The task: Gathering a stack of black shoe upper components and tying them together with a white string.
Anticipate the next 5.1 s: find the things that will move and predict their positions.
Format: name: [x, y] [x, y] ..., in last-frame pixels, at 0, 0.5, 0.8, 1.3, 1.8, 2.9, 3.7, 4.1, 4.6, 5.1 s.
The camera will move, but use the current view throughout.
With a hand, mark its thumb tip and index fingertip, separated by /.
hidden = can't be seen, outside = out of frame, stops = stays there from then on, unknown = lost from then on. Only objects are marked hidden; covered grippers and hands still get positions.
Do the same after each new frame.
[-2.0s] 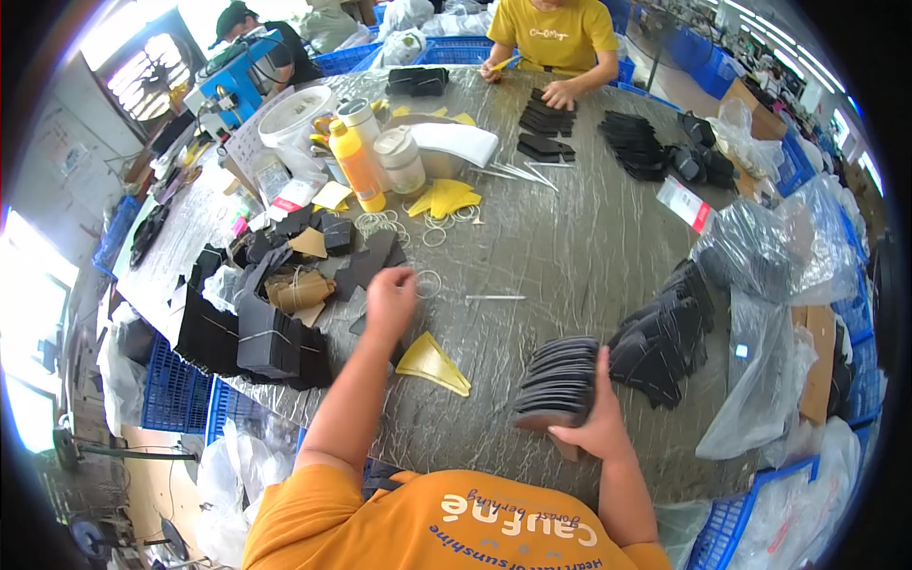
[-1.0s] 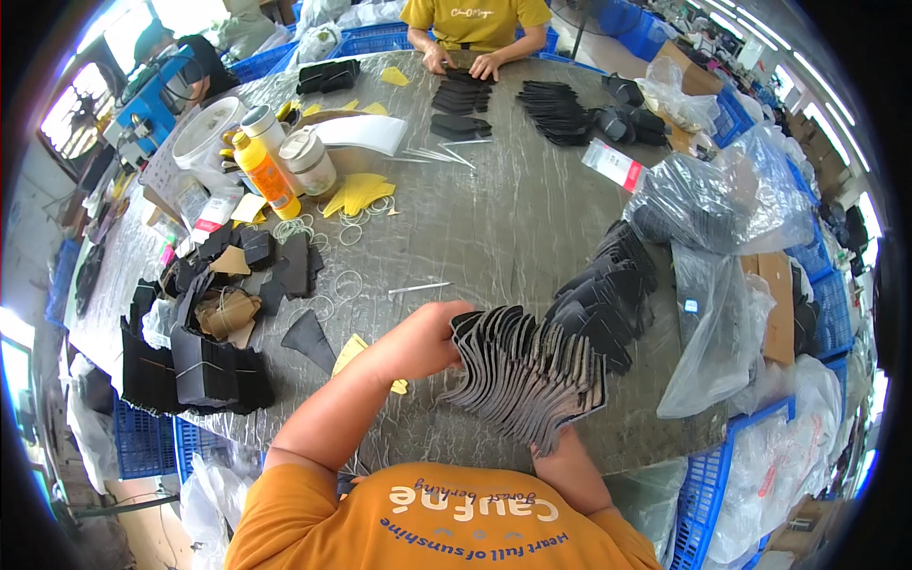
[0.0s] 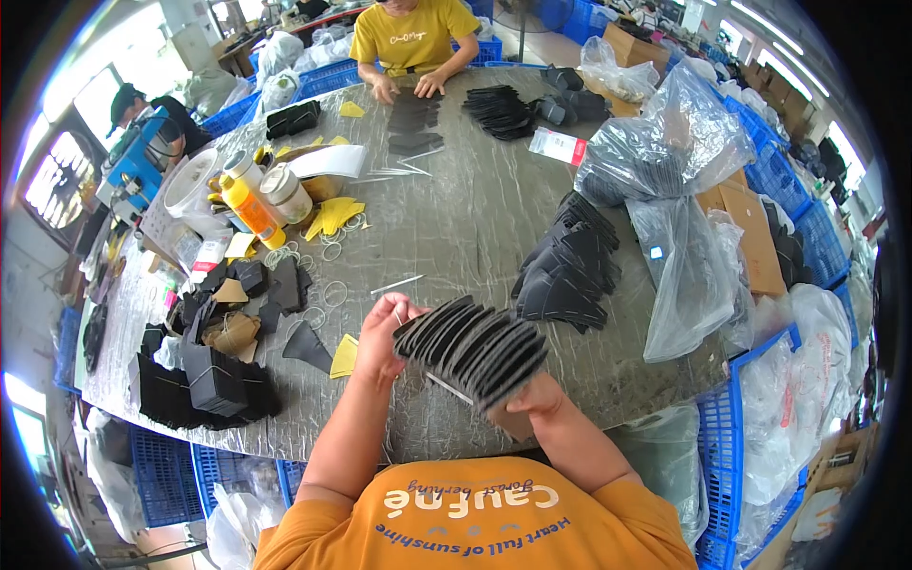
stack of black shoe pieces with brown backing: [475, 356] [458, 413] [462, 385] [469, 340] [481, 331] [711, 427] [704, 330] [703, 300] [696, 251] hidden
white elastic string loop: [445, 385] [440, 333] [434, 330] [452, 331] [474, 334] [710, 423] [685, 349] [697, 298] hidden hidden
translucent plastic bag with small sticker: [684, 274] [684, 274] [684, 274] [684, 274] [684, 274] [671, 269] [683, 239] [684, 237] [697, 244] [696, 253]
left hand: [408, 312]/[408, 309] [458, 324]/[442, 340] [424, 330]/[422, 331] [412, 373]/[434, 355] [420, 372]/[438, 361] [661, 348]/[657, 332] [686, 264]/[680, 269] [685, 265]/[684, 267] [703, 297]/[704, 292] [717, 327]/[721, 323]
right hand: [503, 407]/[473, 345] [496, 460]/[449, 393] [489, 437]/[466, 337] [476, 373]/[491, 297] [481, 370]/[511, 294] [726, 455]/[732, 416] [723, 351]/[708, 305] [708, 303]/[707, 278] [662, 270]/[674, 238] [674, 240]/[667, 212]

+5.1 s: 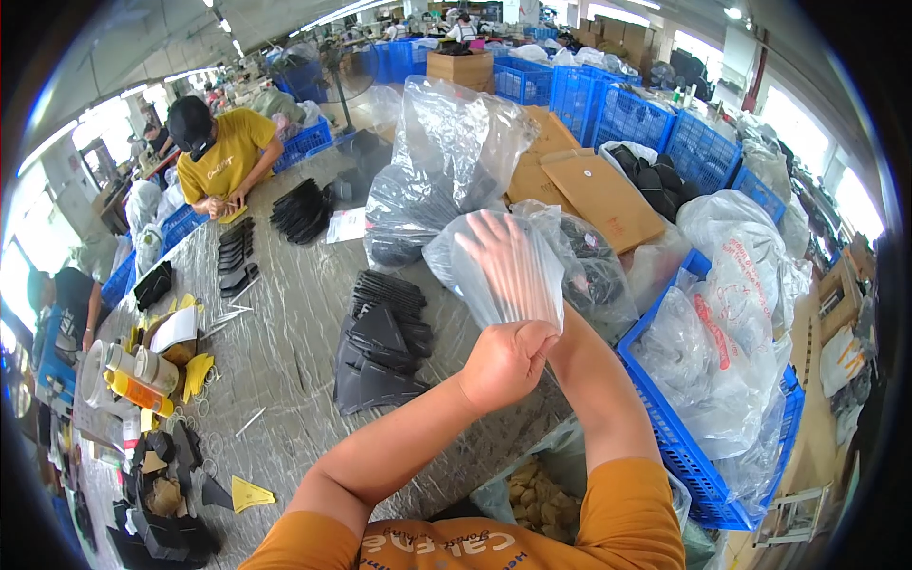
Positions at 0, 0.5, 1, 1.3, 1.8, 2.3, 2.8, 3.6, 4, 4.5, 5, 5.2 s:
translucent plastic bag with small sticker: [496, 271] [495, 270] [505, 290] stops
stack of black shoe upper pieces: [378, 370] [378, 370] [378, 370] [375, 372] [387, 369] [375, 372] [371, 384] [380, 426] [403, 437] [397, 437] [390, 441] [384, 445]
left hand: [545, 342]/[548, 334] [537, 350]/[539, 345] [528, 392]/[532, 377] [378, 404]/[337, 366] [390, 412]/[347, 358] [355, 361]/[343, 343] [360, 352]/[351, 331] [403, 473]/[363, 394] [402, 470]/[374, 405] [407, 468]/[371, 406] [370, 445]/[373, 397] [367, 450]/[369, 398]
right hand: [480, 264]/[458, 242] [505, 268]/[480, 240] [512, 288]/[503, 249] [582, 352]/[578, 334] [400, 327]/[408, 320] [398, 395]/[391, 355] [395, 416]/[375, 345] [408, 463]/[387, 399] [399, 411]/[398, 377] [430, 478]/[399, 401] [417, 463]/[396, 405] [423, 471]/[399, 408]

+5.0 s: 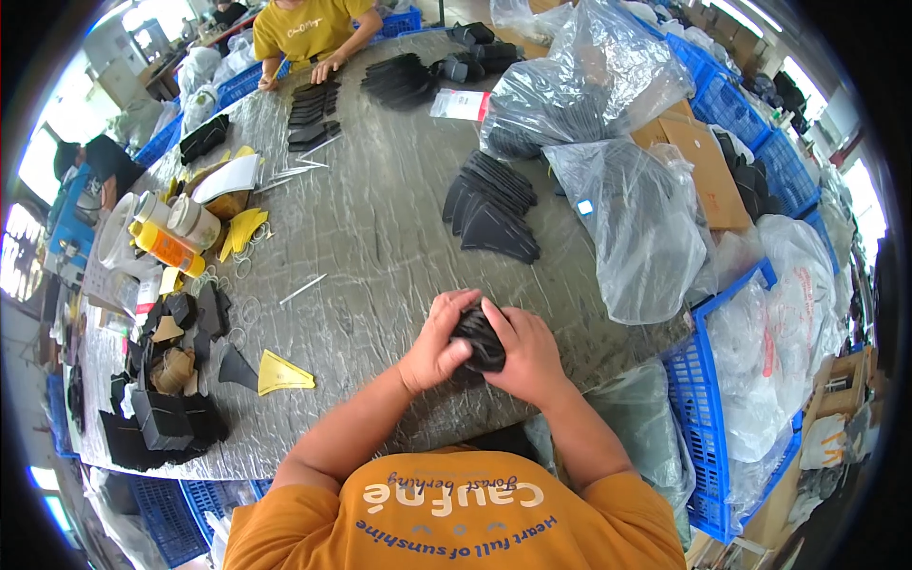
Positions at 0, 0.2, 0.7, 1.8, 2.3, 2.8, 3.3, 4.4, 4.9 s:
stack of black shoe upper pieces: [479, 338] [472, 341] [485, 341] [472, 311] [430, 339] [450, 343] [440, 335] [414, 339] [410, 352]
left hand: [458, 338]/[462, 285] [453, 342]/[459, 285] [473, 360]/[470, 293] [470, 387]/[446, 278] [427, 393]/[411, 277] [430, 389]/[395, 299] [431, 394]/[388, 296] [417, 396]/[373, 298] [378, 345]/[390, 316]
right hand: [484, 368]/[492, 299] [489, 379]/[495, 303] [490, 383]/[503, 299] [466, 358]/[506, 274] [445, 383]/[442, 281] [478, 384]/[498, 325] [464, 374]/[491, 318] [428, 384]/[439, 304] [432, 384]/[432, 302]

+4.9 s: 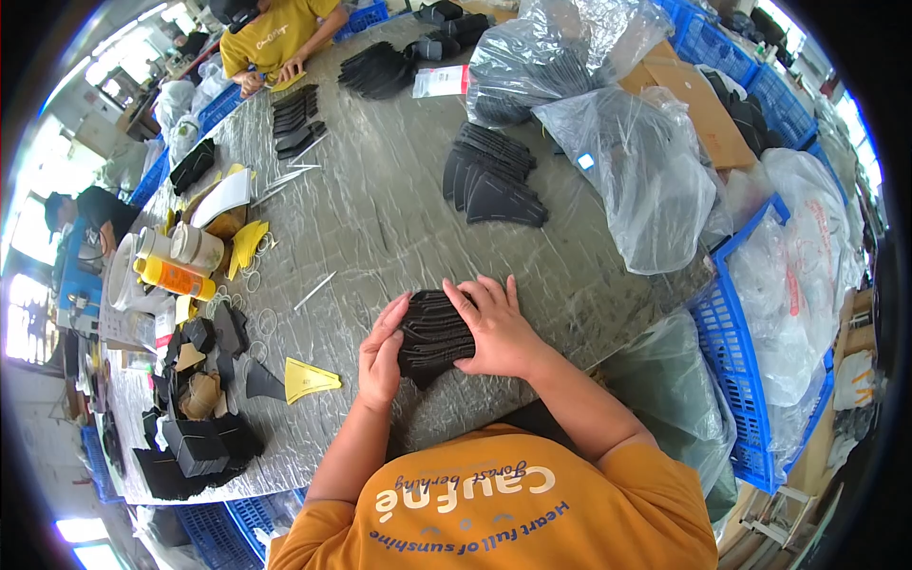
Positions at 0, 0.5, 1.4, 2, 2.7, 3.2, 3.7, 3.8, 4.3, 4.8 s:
stack of black shoe upper pieces: [433, 336] [425, 346] [439, 323] [455, 337] [475, 285] [449, 339] [461, 342] [462, 336] [419, 372] [396, 382]
small bunch of black shoe upper pieces: [502, 198] [502, 198] [502, 198] [502, 198] [498, 203] [463, 281] [458, 286] [459, 295] hidden hidden
left hand: [399, 334]/[407, 304] [392, 339]/[386, 307] [422, 349]/[411, 290] [431, 325]/[441, 298] [480, 213]/[434, 148] [445, 305]/[442, 272] [428, 285]/[443, 284] [434, 289]/[446, 291] [380, 321]/[401, 320] [340, 368]/[374, 336]
right hand: [460, 365]/[447, 282] [455, 377]/[432, 304] [446, 365]/[446, 283] [472, 368]/[461, 289] [484, 324]/[498, 251] [476, 367]/[458, 298] [479, 380]/[468, 294] [481, 363]/[473, 276] [450, 394]/[423, 321] [442, 398]/[403, 326]

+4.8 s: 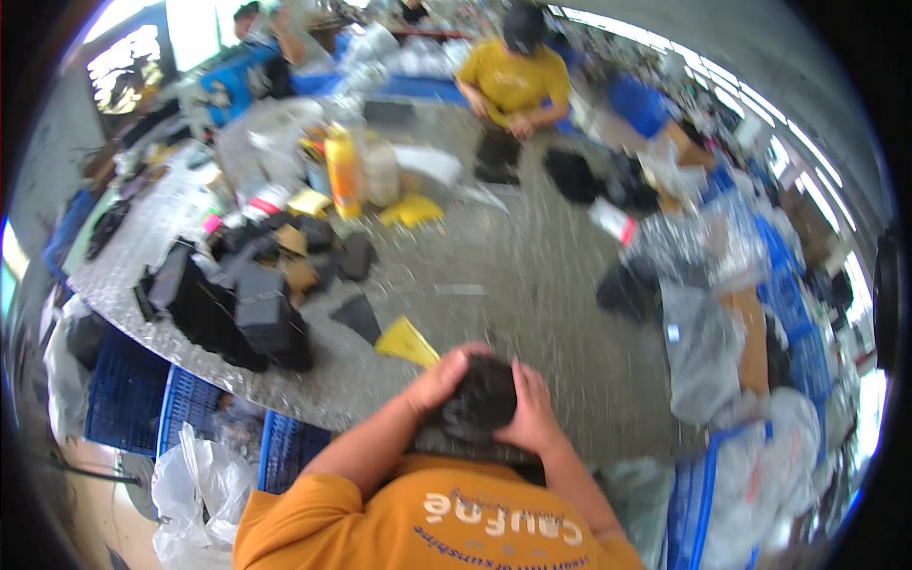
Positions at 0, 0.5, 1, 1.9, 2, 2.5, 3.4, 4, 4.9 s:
left hand: [462, 357]/[486, 354] [475, 385]/[471, 347] [446, 355]/[460, 363] [436, 348]/[446, 345] [441, 347]/[450, 342] [433, 356]/[445, 359] [442, 357]/[444, 363] [436, 379]/[444, 377] [436, 379]/[455, 379]
right hand: [490, 434]/[514, 362] [487, 435]/[509, 361] [484, 439]/[485, 366] [473, 435]/[481, 363] [475, 435]/[481, 364] [475, 441]/[471, 377] [469, 450]/[463, 388] [466, 455]/[460, 405] [468, 456]/[462, 403]

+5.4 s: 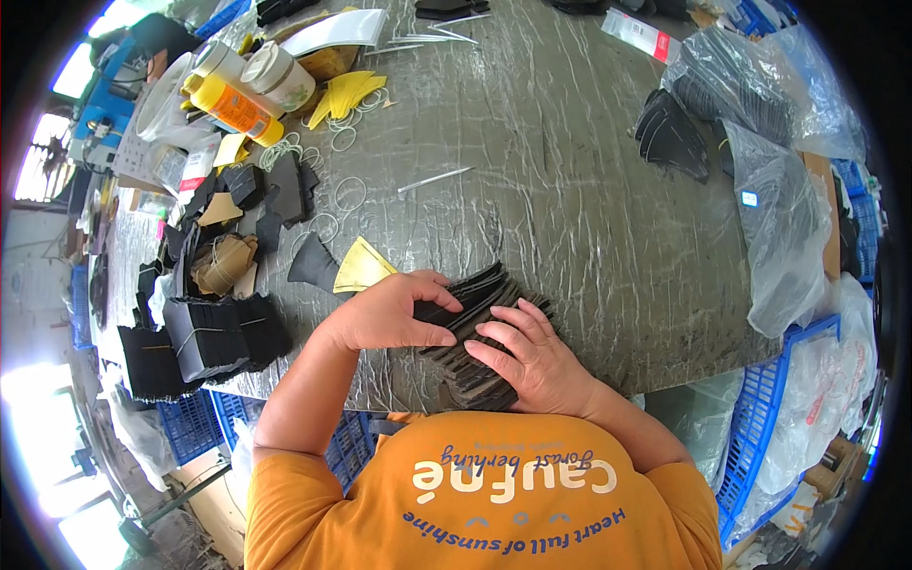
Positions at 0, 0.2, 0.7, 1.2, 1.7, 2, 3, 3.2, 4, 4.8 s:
left hand: [449, 348]/[456, 313] [447, 348]/[457, 313] [432, 326]/[456, 313] [448, 365]/[456, 318] [451, 358]/[462, 321] [449, 374]/[463, 323] [463, 364]/[461, 335] [458, 355]/[458, 333] [433, 337]/[472, 332] [454, 347]/[471, 333]
right hand: [493, 406]/[468, 350] [496, 405]/[469, 347] [494, 404]/[471, 348] [500, 407]/[470, 349] [500, 403]/[474, 355] [497, 407]/[474, 357] [499, 406]/[482, 361] stops

